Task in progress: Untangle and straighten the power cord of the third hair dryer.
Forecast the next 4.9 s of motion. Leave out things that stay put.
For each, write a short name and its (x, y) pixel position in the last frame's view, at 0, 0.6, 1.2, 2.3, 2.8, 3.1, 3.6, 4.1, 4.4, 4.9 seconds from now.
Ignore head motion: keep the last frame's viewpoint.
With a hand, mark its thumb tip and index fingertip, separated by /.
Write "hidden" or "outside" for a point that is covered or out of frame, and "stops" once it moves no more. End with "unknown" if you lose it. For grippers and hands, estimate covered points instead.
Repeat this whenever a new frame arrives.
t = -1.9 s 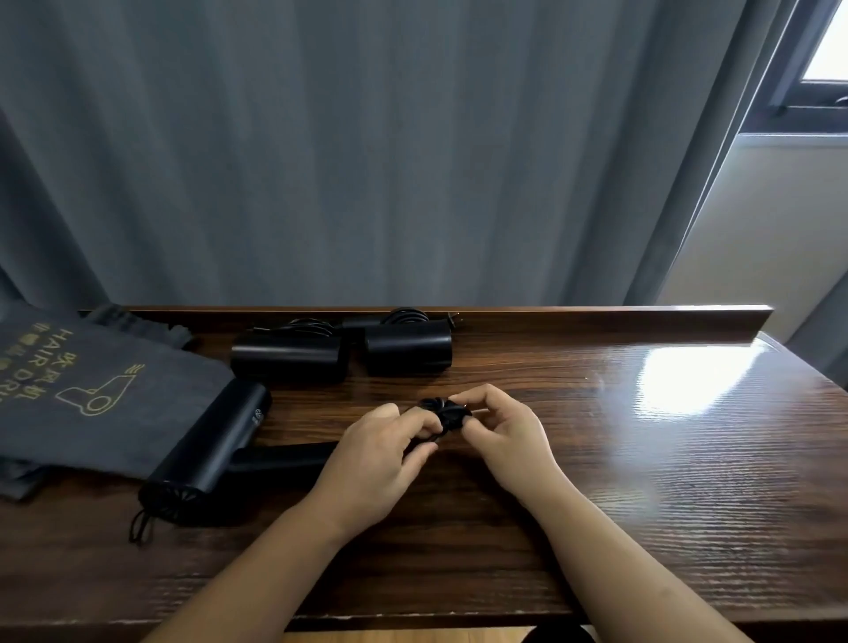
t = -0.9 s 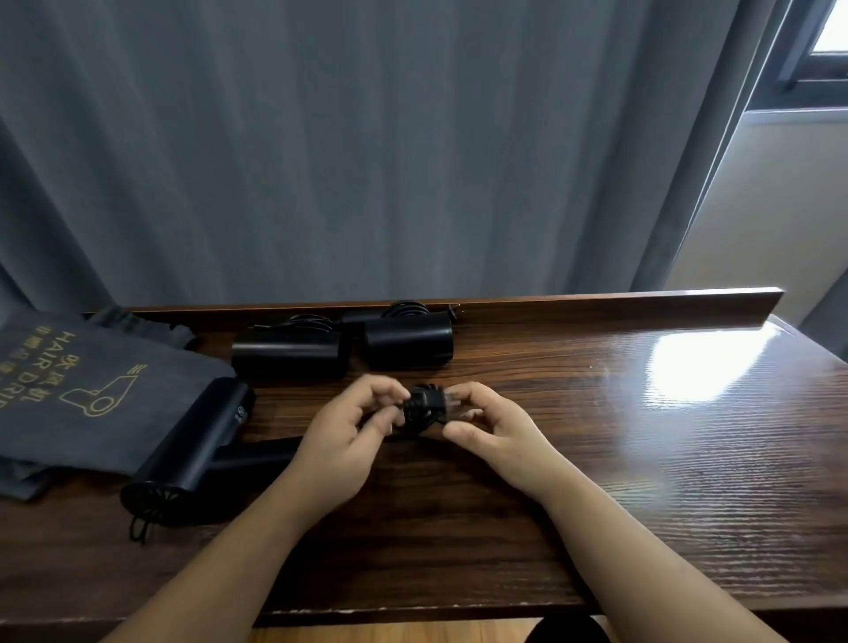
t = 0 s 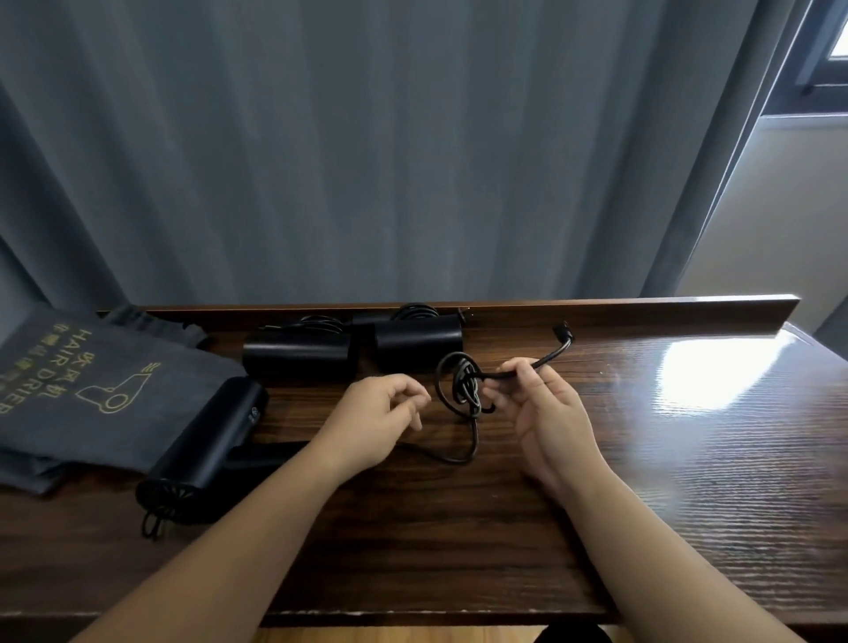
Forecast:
black power cord with plug: (465, 387) (460, 392) (443, 369) (405, 350) (412, 352) (416, 352) (430, 356) (453, 362) (454, 359) (447, 374)
left hand: (425, 396)/(433, 394) (425, 394)/(439, 391) (422, 387)/(431, 351) (391, 370)/(385, 352) (417, 377)/(395, 345) (417, 374)/(399, 341) (428, 380)/(405, 334) (443, 398)/(439, 361) (458, 385)/(443, 350) (435, 396)/(432, 377)
right hand: (521, 364)/(502, 367) (534, 359)/(516, 360) (494, 388)/(490, 379) (478, 421)/(451, 394) (486, 399)/(471, 382) (490, 395)/(477, 375) (473, 408)/(454, 381) (458, 413)/(452, 380) (475, 401)/(461, 390) (500, 406)/(484, 405)

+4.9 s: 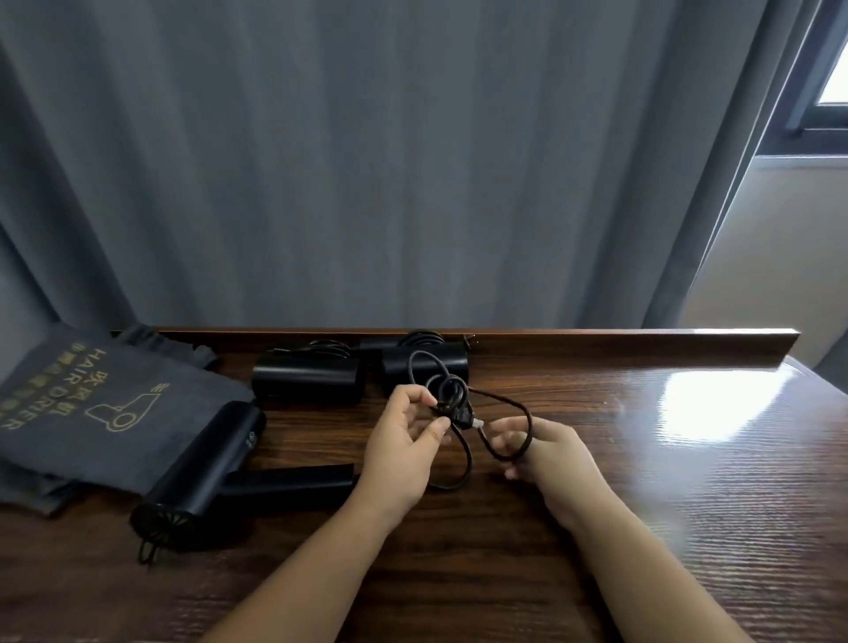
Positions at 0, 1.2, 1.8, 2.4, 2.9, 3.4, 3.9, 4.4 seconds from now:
black power cord with plug: (454, 402) (461, 418) (464, 413) (475, 423) (488, 432) (495, 437) stops
left hand: (442, 423)/(440, 405) (435, 422)/(438, 410) (369, 367)/(370, 357) (441, 414)/(435, 384) (454, 450)/(459, 437) (439, 452)/(446, 452) (495, 462)/(489, 456) (450, 462)/(469, 455)
right hand: (505, 435)/(490, 434) (464, 448)/(473, 427) (480, 452)/(473, 448) (477, 445)/(479, 455) (494, 441)/(493, 399) (506, 426)/(494, 435) (480, 447)/(492, 434) (493, 437)/(497, 417)

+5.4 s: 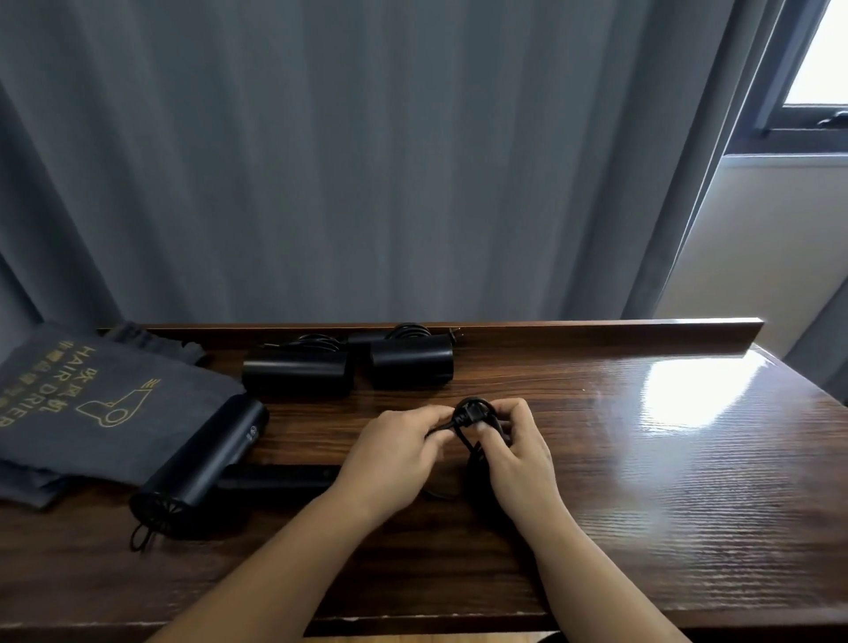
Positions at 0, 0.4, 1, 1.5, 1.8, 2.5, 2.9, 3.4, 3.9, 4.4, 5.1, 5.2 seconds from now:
black power cord with plug: (474, 420) (486, 428) (455, 426) (447, 445) (463, 441) (472, 444) (470, 435) (456, 430) (451, 426) (456, 423) (463, 428) (466, 431)
left hand: (456, 425)/(465, 397) (412, 421)/(430, 425) (435, 391)/(427, 371) (434, 422)/(460, 407) (420, 406)/(434, 392) (452, 427)/(462, 439) (430, 417)/(442, 414) (404, 399)/(430, 379) (431, 421)/(431, 407) (374, 390)/(384, 367) (451, 446)/(466, 410) (447, 430)/(458, 398)
right hand: (481, 425)/(480, 416) (501, 419)/(482, 405) (490, 426)/(471, 386) (482, 436)/(443, 397) (496, 415)/(510, 417) (490, 418)/(496, 424) (484, 433)/(501, 438) (474, 421)/(486, 429) (439, 448)/(457, 418) (485, 434)/(479, 427) (459, 446)/(457, 445) (466, 445)/(464, 443)

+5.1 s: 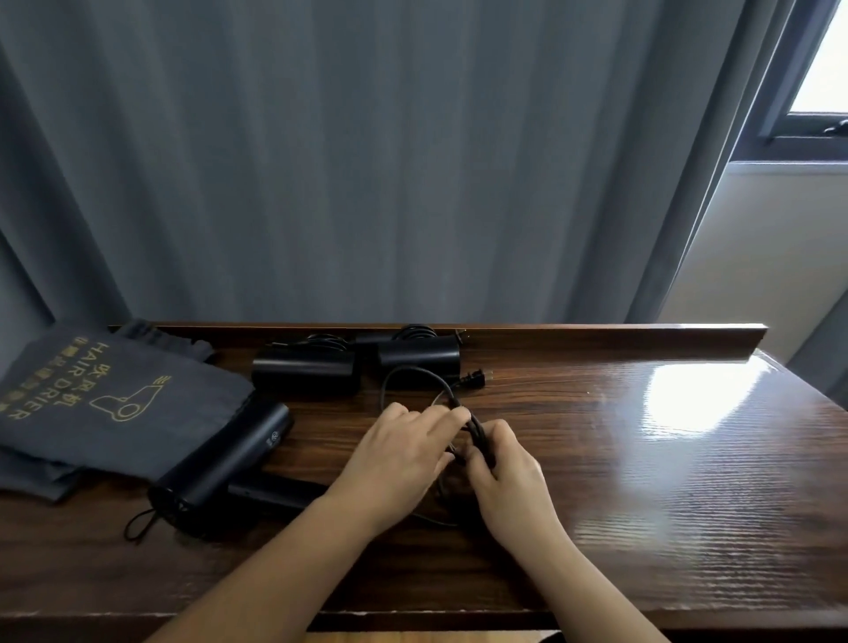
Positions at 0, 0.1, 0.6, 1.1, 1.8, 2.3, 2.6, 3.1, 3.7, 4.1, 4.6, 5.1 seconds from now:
black power cord with plug: (472, 428) (475, 431) (467, 434) (475, 443) (488, 439) (475, 452) (471, 445) (448, 473) (450, 468) (463, 482) (464, 469) (449, 450)
left hand: (459, 446)/(474, 410) (456, 430)/(467, 399) (393, 418)/(421, 411) (439, 437)/(462, 442) (444, 433)/(457, 431) (377, 393)/(374, 388) (443, 407)/(446, 390) (440, 449)/(476, 414) (438, 410)/(435, 404) (475, 462)/(468, 459) (451, 449)/(490, 417) (439, 405)/(446, 403)
right hand: (467, 446)/(465, 445) (474, 445)/(472, 443) (477, 434)/(471, 429) (481, 444)/(473, 437) (491, 442)/(485, 439) (497, 454)/(482, 433) (483, 451)/(467, 436) (483, 439)/(473, 427) (500, 439)/(507, 441) (500, 444)/(483, 403) (473, 438)/(482, 435) (475, 441)/(476, 440)

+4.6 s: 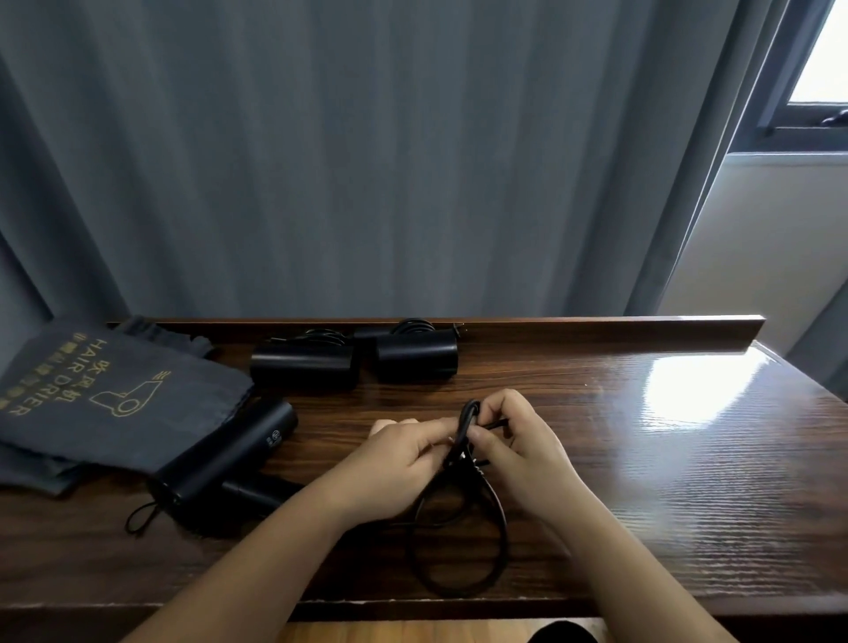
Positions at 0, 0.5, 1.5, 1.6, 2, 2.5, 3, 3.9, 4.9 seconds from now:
black power cord with plug: (461, 460) (446, 442) (426, 423) (432, 428) (440, 448) (450, 444) (451, 432) (444, 432) (464, 424)
left hand: (448, 441)/(486, 409) (435, 397)/(442, 395) (392, 388)/(421, 373) (403, 389)/(433, 386) (412, 406)/(414, 426) (423, 430)/(431, 433) (433, 404)/(435, 425) (438, 413)/(427, 413) (448, 429)/(446, 393)
right hand: (470, 430)/(479, 427) (472, 433)/(473, 432) (500, 399)/(505, 386) (504, 392)/(510, 376) (516, 390)/(509, 379) (531, 398)/(528, 388) (539, 380)/(556, 384) (476, 408)/(521, 389) (422, 458)/(428, 410)

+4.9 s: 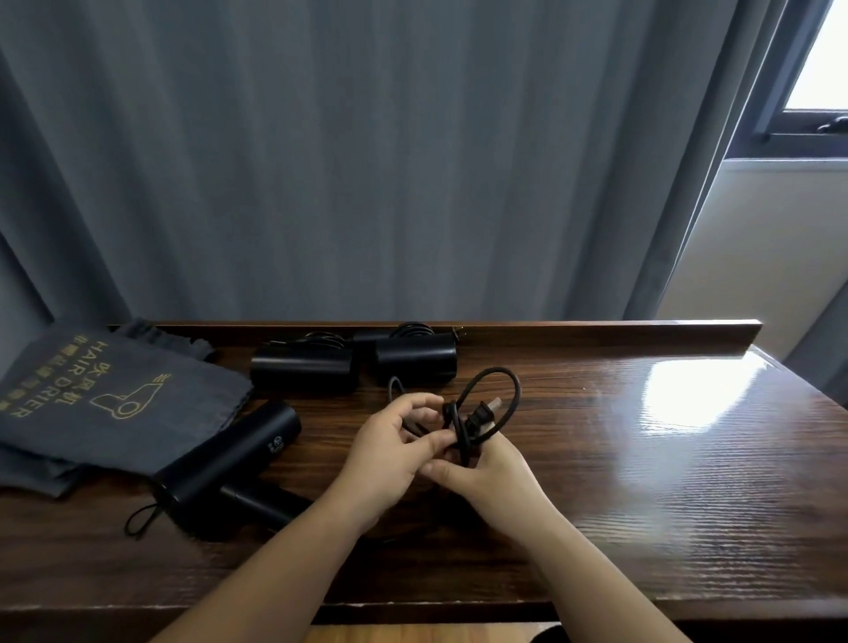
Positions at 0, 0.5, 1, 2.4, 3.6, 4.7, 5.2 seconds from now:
black power cord with plug: (462, 427) (446, 434) (437, 458) (450, 443) (450, 451) (422, 450) (433, 426)
left hand: (446, 432)/(444, 397) (414, 432)/(423, 422) (319, 367)/(336, 373) (421, 438)/(439, 391) (425, 438)/(417, 389) (381, 394)/(391, 417) (419, 426)/(438, 430)
right hand: (420, 461)/(427, 413) (470, 437)/(462, 447) (504, 445)/(500, 418) (480, 447)/(464, 437) (463, 438)/(470, 474) (499, 427)/(495, 439) (447, 451)/(432, 399)

